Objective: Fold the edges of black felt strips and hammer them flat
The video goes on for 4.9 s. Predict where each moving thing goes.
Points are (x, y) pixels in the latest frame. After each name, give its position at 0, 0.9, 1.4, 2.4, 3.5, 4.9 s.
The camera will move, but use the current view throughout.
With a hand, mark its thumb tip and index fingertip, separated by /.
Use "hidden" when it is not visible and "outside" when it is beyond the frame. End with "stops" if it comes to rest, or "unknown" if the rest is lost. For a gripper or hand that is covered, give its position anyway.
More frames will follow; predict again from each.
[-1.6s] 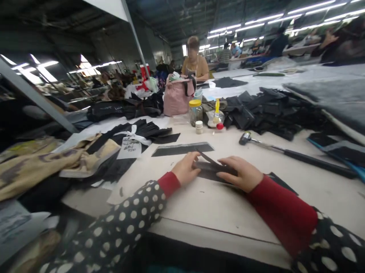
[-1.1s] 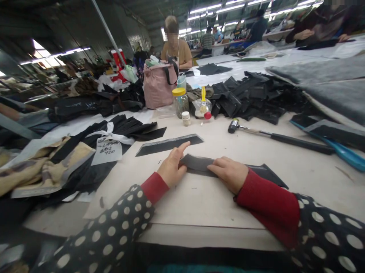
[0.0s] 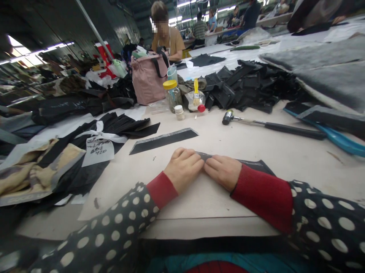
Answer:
left hand: (201, 167)/(201, 166) (206, 172)/(208, 169) (206, 174)/(205, 173) (203, 179)/(209, 173) (168, 155)/(170, 160) (191, 170)/(197, 166)
right hand: (206, 168)/(206, 170) (218, 172)/(215, 173) (217, 174)/(216, 177) (210, 166)/(205, 165) (206, 174)/(196, 170) (204, 172)/(197, 170)

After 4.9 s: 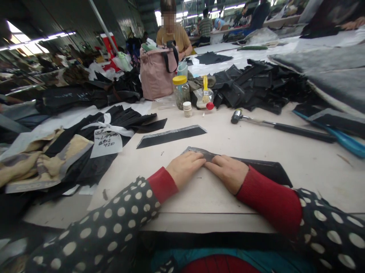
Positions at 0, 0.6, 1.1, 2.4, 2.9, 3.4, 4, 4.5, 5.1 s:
black felt strip: (235, 167) (234, 164) (233, 164) (234, 165) (231, 165) (232, 164) (225, 166) (228, 167) (229, 166)
left hand: (201, 166)/(206, 163) (201, 164)/(205, 163) (198, 151)/(205, 147) (196, 154)/(200, 153) (190, 153)/(197, 150) (191, 153)/(199, 150) (200, 158)/(211, 156) (221, 166)/(230, 162) (226, 169)/(240, 163)
right hand: (214, 168)/(206, 166) (217, 162)/(214, 163) (213, 156)/(212, 156) (208, 157)/(206, 159) (208, 158)/(198, 153) (208, 158)/(199, 154) (237, 168)/(229, 163) (242, 172)/(233, 168) (280, 130)/(276, 126)

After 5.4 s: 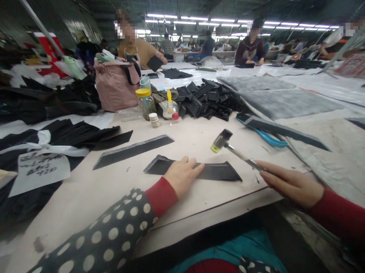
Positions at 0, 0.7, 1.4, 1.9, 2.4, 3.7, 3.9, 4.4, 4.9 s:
black felt strip: (194, 169) (193, 170) (192, 170) (194, 169) (191, 170) (194, 170) (201, 181) (200, 193) (199, 198)
small mallet with black handle: (257, 166) (249, 182) (239, 180) (240, 164) (221, 173) (236, 144) (238, 140) (235, 139) (235, 139)
left hand: (193, 173)/(204, 165) (191, 172)/(199, 166) (188, 176)/(195, 170) (191, 182)/(194, 174) (192, 182)/(193, 178) (191, 180)/(194, 178) (190, 179)/(195, 182) (173, 151)/(177, 143) (174, 155)/(178, 150)
right hand: (260, 173)/(250, 162) (260, 186)/(247, 167) (248, 184)/(235, 168) (241, 181)/(229, 162) (226, 180)/(215, 166) unknown

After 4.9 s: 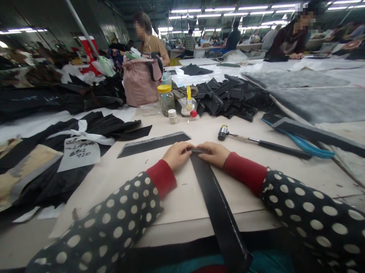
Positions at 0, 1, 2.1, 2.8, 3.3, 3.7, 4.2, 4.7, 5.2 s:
black felt strip: (216, 201) (217, 199) (215, 200) (217, 201) (234, 198) (234, 160) (236, 162) (235, 165) (230, 166)
left hand: (191, 152)/(195, 148) (188, 152)/(193, 155) (197, 156)/(203, 155) (199, 159)/(206, 156) (199, 159)/(201, 157) (197, 156)/(199, 156) (197, 157)/(199, 159) (197, 164)/(200, 164) (198, 169)/(202, 164)
right hand: (201, 156)/(194, 149) (202, 156)/(197, 156) (209, 153)/(204, 153) (220, 151)/(211, 151) (211, 166)/(213, 160) (208, 160)/(205, 157) (208, 159)/(204, 158) (205, 166)/(206, 166) (260, 142)/(255, 139)

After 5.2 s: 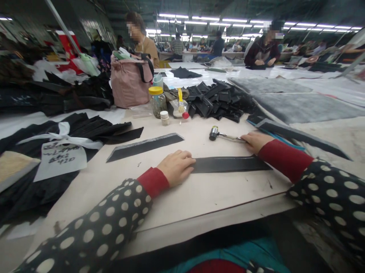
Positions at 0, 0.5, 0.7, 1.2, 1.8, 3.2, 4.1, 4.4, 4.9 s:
small mallet with black handle: (246, 141) (245, 152) (236, 174) (250, 155) (239, 138) stops
black felt strip: (302, 136) (302, 136) (302, 136) (302, 136) (302, 136) (302, 136) (222, 167) (212, 171) (203, 170)
left hand: (193, 168)/(197, 163) (193, 168)/(196, 163) (193, 168)/(193, 165) (193, 167)/(193, 165) (190, 166)/(193, 158) (187, 155)/(189, 151) (170, 146)/(174, 144) (165, 146)/(167, 144) (166, 145)/(169, 143)
right hand: (247, 141)/(243, 138) (245, 164)/(235, 152) (237, 170)/(226, 158) (248, 169)/(237, 154) (237, 141)/(231, 136) (279, 109)/(280, 104) (227, 165)/(219, 159) (204, 168)/(203, 166) (182, 152)/(181, 154)

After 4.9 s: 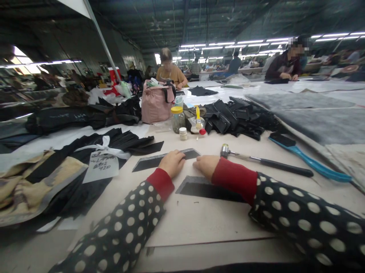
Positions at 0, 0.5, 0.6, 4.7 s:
right hand: (200, 168)/(198, 170) (196, 164)/(191, 163) (196, 162)/(196, 162) unknown

